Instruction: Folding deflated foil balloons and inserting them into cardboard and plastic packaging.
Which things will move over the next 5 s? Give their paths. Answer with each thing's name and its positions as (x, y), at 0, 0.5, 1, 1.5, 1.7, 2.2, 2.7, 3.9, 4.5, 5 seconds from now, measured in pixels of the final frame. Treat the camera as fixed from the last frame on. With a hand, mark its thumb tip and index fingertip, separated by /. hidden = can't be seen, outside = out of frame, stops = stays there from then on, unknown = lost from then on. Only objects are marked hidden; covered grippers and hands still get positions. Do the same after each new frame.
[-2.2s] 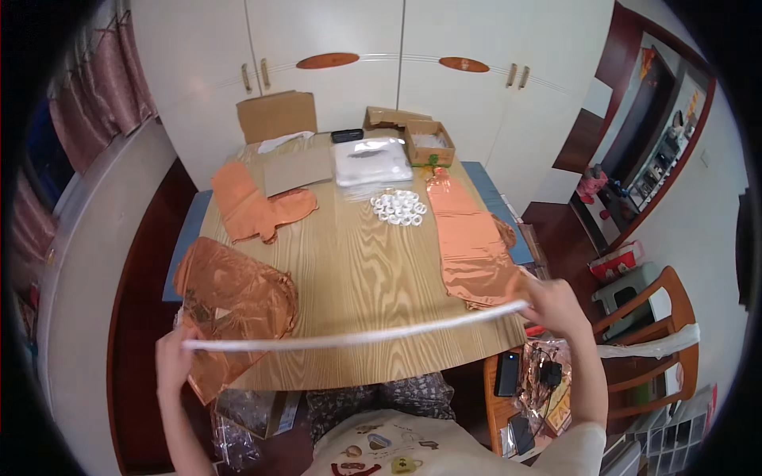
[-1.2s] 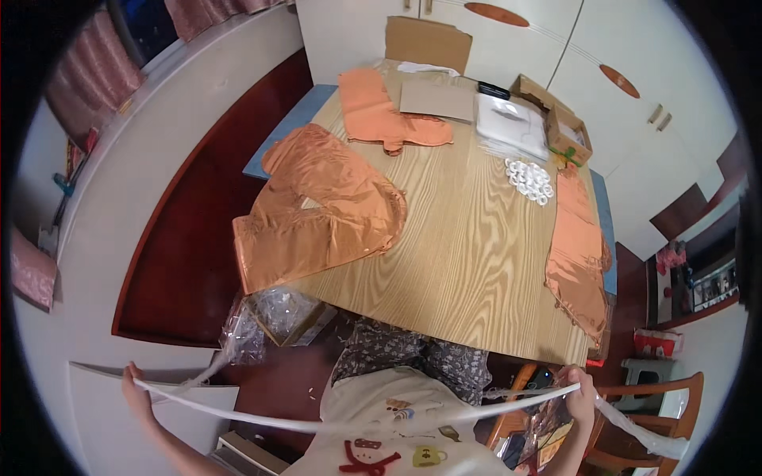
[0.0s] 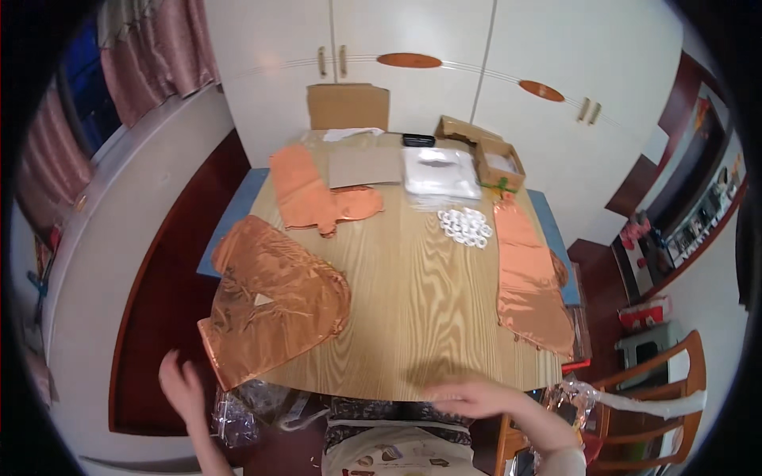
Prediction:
rose-gold foil letter A balloon: (274, 295) (269, 293) (267, 295) (200, 292) (116, 282) (275, 277) (395, 306) (421, 292) (353, 313) (353, 313)
rose-gold foil balloon with red valve: (527, 280) (527, 280) (527, 280) (527, 280) (527, 280) (527, 280) (527, 280) (526, 271) (546, 254) (496, 249)
left hand: (184, 366)/(175, 353) (319, 351)/(300, 318) (300, 340)/(294, 329) (138, 266)/(131, 266) (62, 233)/(56, 227) (347, 332)/(340, 330) (373, 300)/(373, 268) (401, 339)/(397, 303) (504, 327)/(510, 299) (460, 266)/(447, 244)
right hand: (437, 410)/(420, 394) (318, 349)/(311, 324) (317, 336)/(303, 310) (327, 330)/(325, 304) (321, 333)/(321, 306) (364, 295)/(365, 275) (456, 274)/(438, 264) (505, 297)/(510, 275) (569, 258)/(557, 259) (496, 297)/(489, 274)

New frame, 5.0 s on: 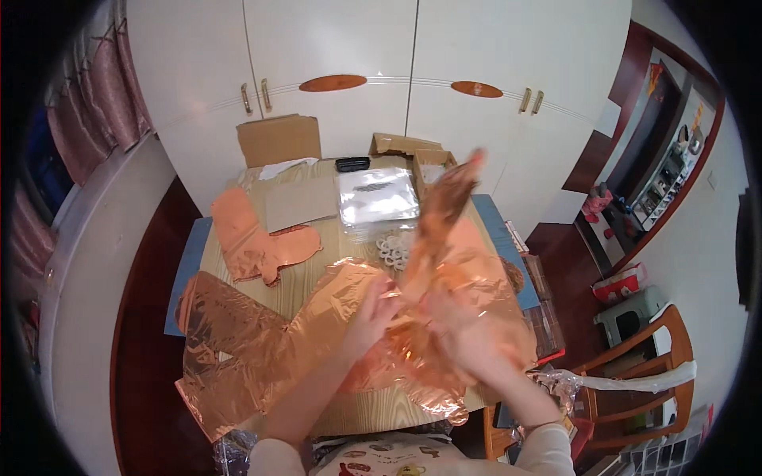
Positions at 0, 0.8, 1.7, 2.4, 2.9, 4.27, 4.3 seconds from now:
rose-gold foil balloon with red valve: (435, 280) (373, 338) (361, 342) (367, 301) stops
left hand: (400, 302)/(387, 277) (353, 340)/(347, 304) (327, 319)/(313, 294) (242, 289)/(232, 274) (247, 284)/(236, 268) (253, 289)/(235, 264) (253, 289)/(236, 264)
right hand: (440, 330)/(428, 308) (415, 359)/(423, 332) (329, 302)/(326, 277) (260, 274)/(264, 274) (254, 262)/(263, 263) stops

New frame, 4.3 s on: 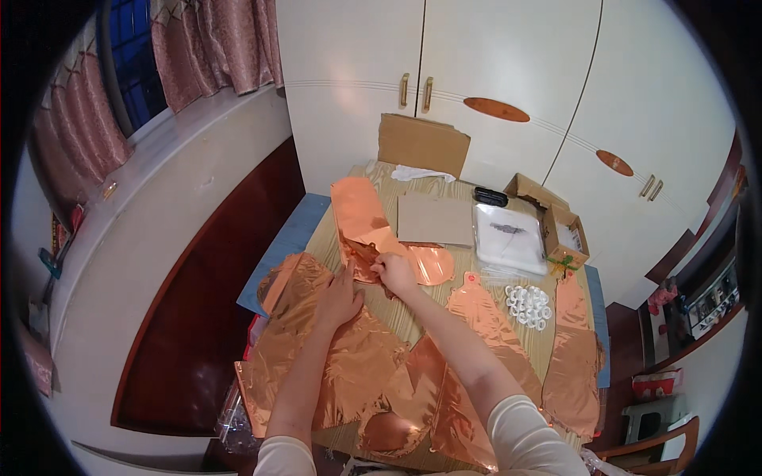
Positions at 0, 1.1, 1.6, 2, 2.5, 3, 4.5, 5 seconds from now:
rose-gold foil letter L balloon: (371, 242) (377, 231) (528, 330) (464, 392) (482, 370) (482, 361) (475, 346) (483, 348)
left hand: (361, 291)/(349, 259) (384, 248)/(375, 228) (376, 268)/(369, 263) (441, 369)/(436, 337) (452, 375)/(468, 349) (463, 404)/(473, 369) stops
right hand: (374, 266)/(376, 262) (415, 282)/(412, 267) (545, 375)/(547, 359) (472, 468)/(468, 454) (506, 417)/(505, 402) (507, 391)/(510, 372) (503, 368)/(516, 348) (522, 355)/(520, 357)

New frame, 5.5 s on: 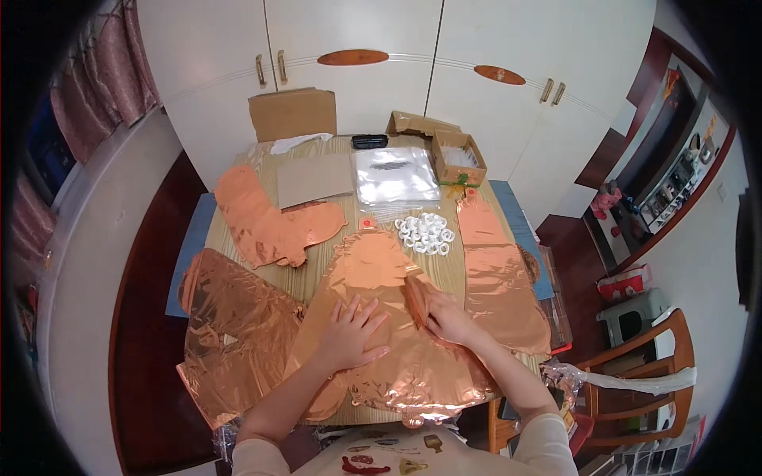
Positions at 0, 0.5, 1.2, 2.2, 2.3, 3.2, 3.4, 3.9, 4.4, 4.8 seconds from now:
rose-gold foil balloon with red valve: (417, 357) (417, 357) (417, 357) (419, 362) (417, 362) (387, 364) (385, 365) (389, 373) stops
left hand: (387, 350)/(384, 314) (385, 349)/(378, 316) (404, 324)/(411, 306) (407, 347)/(415, 303) (406, 348)/(414, 302) (413, 356)/(416, 301) (408, 361)/(416, 302) (411, 359)/(416, 302) (410, 334)/(417, 303) (408, 330)/(417, 302)
right hand: (424, 320)/(419, 303) (409, 331)/(401, 286) (407, 336)/(398, 279) (466, 374)/(481, 348) (465, 380)/(478, 357) (367, 400)/(368, 393) (383, 410)/(379, 396) (424, 388)/(427, 357) (425, 399)/(422, 367) (425, 407)/(421, 378)

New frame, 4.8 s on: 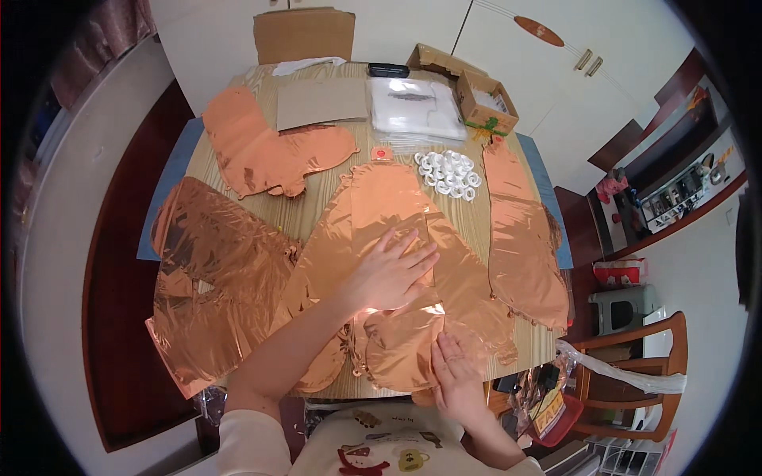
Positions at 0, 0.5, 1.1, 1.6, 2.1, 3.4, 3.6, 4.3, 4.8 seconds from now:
left hand: (420, 285)/(433, 252) (425, 295)/(434, 252) (413, 307)/(432, 253) (420, 305)/(434, 254) (418, 321)/(431, 253) unknown
right hand: (434, 379)/(434, 344) (420, 382)/(413, 354) (411, 379)/(412, 358) (404, 381)/(397, 354) (407, 387)/(390, 365) (436, 402)/(434, 360) (460, 362)/(483, 341) (380, 372)/(387, 367) (415, 380)/(418, 359)

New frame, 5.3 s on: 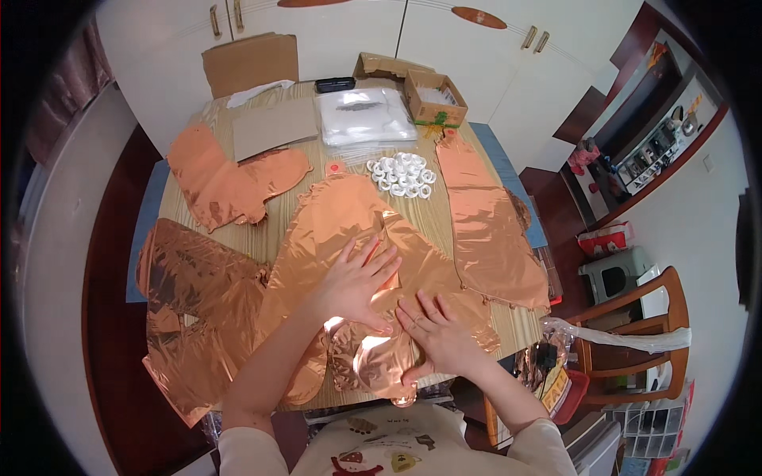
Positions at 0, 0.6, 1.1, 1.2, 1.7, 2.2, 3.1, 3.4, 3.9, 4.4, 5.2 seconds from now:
rose-gold foil letter L balloon: (348, 232) (348, 232) (339, 234) (338, 235) (336, 241) (332, 240) (327, 239) (326, 238) (327, 236) (325, 238) (321, 234)
right hand: (403, 377)/(402, 312) (420, 350)/(414, 317) (438, 336)/(438, 308) (437, 341)/(437, 312) (440, 342)/(441, 317) (464, 325)/(477, 322) (384, 354)/(377, 338) (412, 328)/(393, 310) (416, 333)/(396, 316) (413, 334)/(397, 318) (406, 346)/(400, 329)

